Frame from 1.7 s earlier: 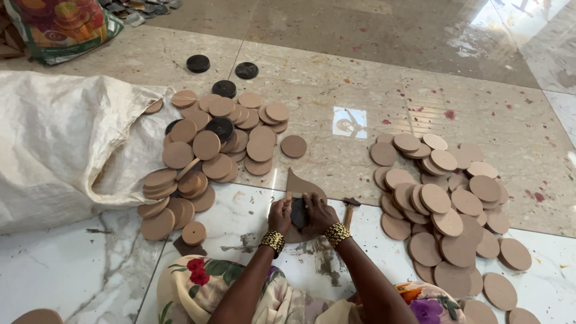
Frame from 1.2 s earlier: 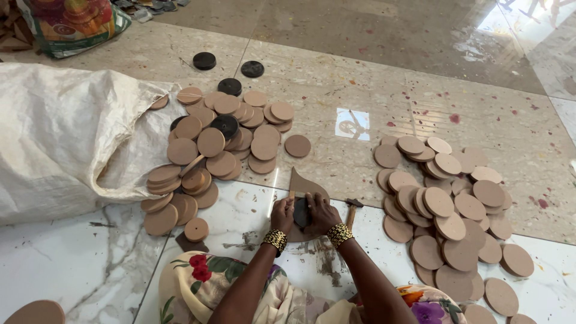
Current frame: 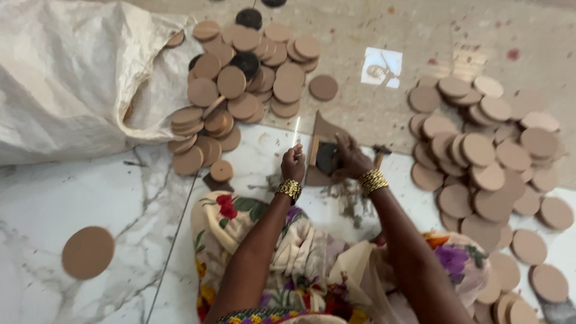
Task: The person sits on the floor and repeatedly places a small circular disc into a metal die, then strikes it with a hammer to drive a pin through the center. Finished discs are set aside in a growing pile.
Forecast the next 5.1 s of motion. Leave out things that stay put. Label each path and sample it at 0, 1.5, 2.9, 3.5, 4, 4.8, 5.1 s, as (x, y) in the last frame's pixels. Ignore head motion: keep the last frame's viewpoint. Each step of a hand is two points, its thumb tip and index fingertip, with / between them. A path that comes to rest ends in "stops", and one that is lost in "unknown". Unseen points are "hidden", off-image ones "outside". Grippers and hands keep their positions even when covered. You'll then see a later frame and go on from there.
black die disc with center hole: (327, 157) (335, 161) (342, 167) (341, 164) (337, 161) (338, 163) (341, 165)
left hand: (306, 144)/(304, 134) (336, 174)/(336, 148) (341, 157)/(344, 150) (348, 158)/(349, 154) (324, 152)/(322, 143) (347, 159)/(349, 154) (349, 159)/(350, 155)
right hand: (328, 180)/(331, 125) (336, 177)/(327, 138) (343, 157)/(344, 155) (338, 178)/(345, 132) (337, 183)/(342, 131) (336, 182)/(343, 128) (339, 178)/(348, 126)

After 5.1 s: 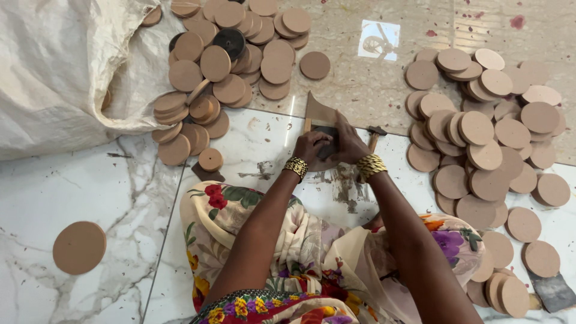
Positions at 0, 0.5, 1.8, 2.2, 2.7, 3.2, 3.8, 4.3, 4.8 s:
small wooden-handled hammer: (373, 141) (368, 139) (353, 135) (356, 128) (357, 130) (357, 130) (357, 130) (356, 138) (341, 140)
black die disc with center hole: (326, 144) (327, 141) (322, 139) (319, 136) (316, 134) (318, 133) (321, 133) stops
left hand: (334, 138)/(335, 132) (331, 135)/(333, 129) (318, 132)/(318, 117) (305, 138)/(301, 118) (305, 139)/(302, 118) (318, 130)/(317, 118) (327, 128)/(327, 124) stops
right hand: (324, 158)/(333, 100) (355, 143)/(356, 150) (332, 141)/(342, 140) (331, 146)/(343, 116) (315, 155)/(324, 108) (315, 155)/(326, 104) (318, 154)/(329, 103) (345, 140)/(352, 147) (342, 158)/(346, 144)

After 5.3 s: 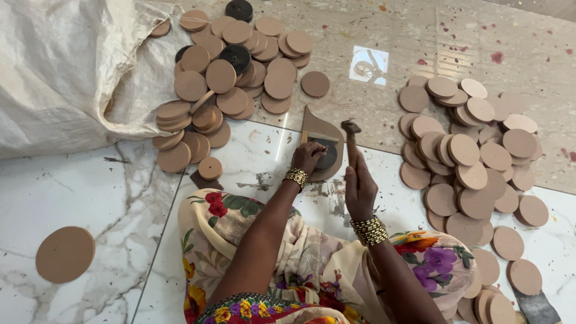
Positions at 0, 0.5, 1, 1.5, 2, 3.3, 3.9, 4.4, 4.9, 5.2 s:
small wooden-handled hammer: (351, 143) (350, 146) (363, 157) stops
black die disc with center hole: (324, 155) (325, 156) (321, 153) (327, 142) (323, 153) (340, 166) stops
tan wooden disc: hidden hidden hidden (314, 151) (310, 162) (317, 146) (446, 154) (398, 176) stops
tan wooden disc: (275, 102) (275, 102) (275, 102) (275, 102) (275, 102) (275, 102) (275, 102) (275, 102) (267, 100) (249, 130)
thin metal nail: (324, 149) (324, 150) (323, 150) (339, 145) (335, 153) hidden (328, 148) stops
left hand: (330, 149)/(327, 144) (331, 148)/(327, 144) (305, 150)/(301, 140) (303, 144)/(299, 135) (308, 139)/(317, 138) (311, 148)/(310, 133) (290, 139)/(287, 133) (282, 129)/(277, 122) (271, 121)/(264, 115) (248, 126)/(235, 123)
right hand: (351, 172)/(357, 154) (349, 162)/(354, 150) (320, 158)/(346, 131) (321, 149)/(336, 129) (322, 161)/(329, 136) (330, 145)/(326, 145) (394, 125)/(396, 139) (278, 80)/(293, 81) (261, 86)/(270, 72) (245, 123)/(251, 101)

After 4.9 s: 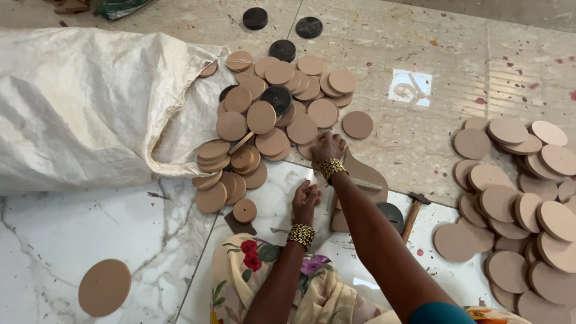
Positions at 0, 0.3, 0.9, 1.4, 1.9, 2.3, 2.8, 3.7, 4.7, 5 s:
black die disc with center hole: (389, 218) (389, 218) (380, 224) (378, 219) (376, 203) (357, 205) (357, 212) (360, 208) (358, 238) (351, 237)
tan wooden disc: (312, 148) (292, 180) (331, 212) (357, 205) (359, 210) hidden hidden hidden hidden hidden
curved wooden jig board with guide strips: (363, 175) (363, 175) (363, 175) (363, 175) (361, 180) (361, 181) (361, 183) (364, 180) (358, 203) (355, 204)
left hand: (317, 180)/(311, 171) (294, 184)/(281, 178) (315, 205)/(314, 206) (349, 202)/(341, 197) (343, 211)/(337, 195) (343, 215)/(338, 198) (343, 215)/(338, 199) (355, 223)/(357, 192) (340, 223)/(340, 204) (342, 221)/(346, 201)
right hand: (309, 141)/(319, 126) (291, 180)/(298, 156) (383, 216)/(393, 195) (370, 245)/(390, 211) (368, 227)/(390, 194) (353, 229)/(370, 190) (349, 244)/(375, 191) (354, 230)/(377, 188) (376, 232)/(365, 206) (356, 257)/(352, 213)

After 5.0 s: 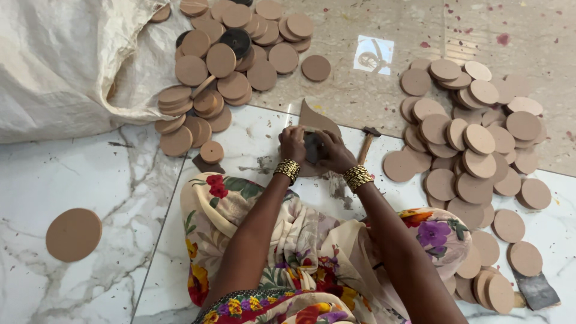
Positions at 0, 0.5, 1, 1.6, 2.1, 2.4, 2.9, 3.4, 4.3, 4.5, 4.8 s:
left hand: (305, 139)/(307, 119) (306, 139)/(305, 122) (324, 144)/(323, 136) (316, 135)/(320, 121) (312, 136)/(315, 128) (306, 136)/(303, 122) (312, 140)/(314, 133) (324, 141)/(323, 137) stops
right hand: (317, 164)/(312, 125) (311, 167)/(314, 128) (318, 164)/(321, 120) (322, 137)/(321, 134) (318, 156)/(315, 130) (316, 164)/(314, 121) (318, 166)/(321, 119) (317, 159)/(321, 116) (317, 163)/(327, 114) (317, 161)/(326, 112) (345, 141)/(350, 129)

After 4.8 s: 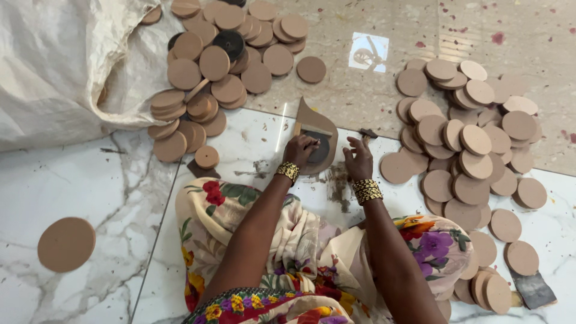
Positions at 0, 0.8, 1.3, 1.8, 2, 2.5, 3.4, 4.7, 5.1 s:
small wooden-handled hammer: (366, 140) (350, 150) (326, 140) (330, 139) (327, 141) (327, 140) (348, 136) stops
black die disc with center hole: (317, 149) (317, 147) (313, 143) (315, 142) (314, 142) (315, 143) (319, 142) (312, 141) (332, 132)
left hand: (322, 142)/(318, 140) (322, 142)/(318, 139) (318, 133)/(313, 129) (319, 135)/(316, 131) (319, 134)/(316, 131) (321, 135)/(317, 132) (323, 137)/(318, 134) (302, 135)/(302, 123) (318, 128)/(317, 120)
right hand: (341, 144)/(346, 132) (337, 156)/(333, 162) (328, 154)/(333, 154) (334, 154)/(338, 148) (332, 155)/(336, 149) (332, 153)/(337, 146) (348, 145)/(348, 142) (302, 151)/(313, 124) (330, 143)/(335, 128)

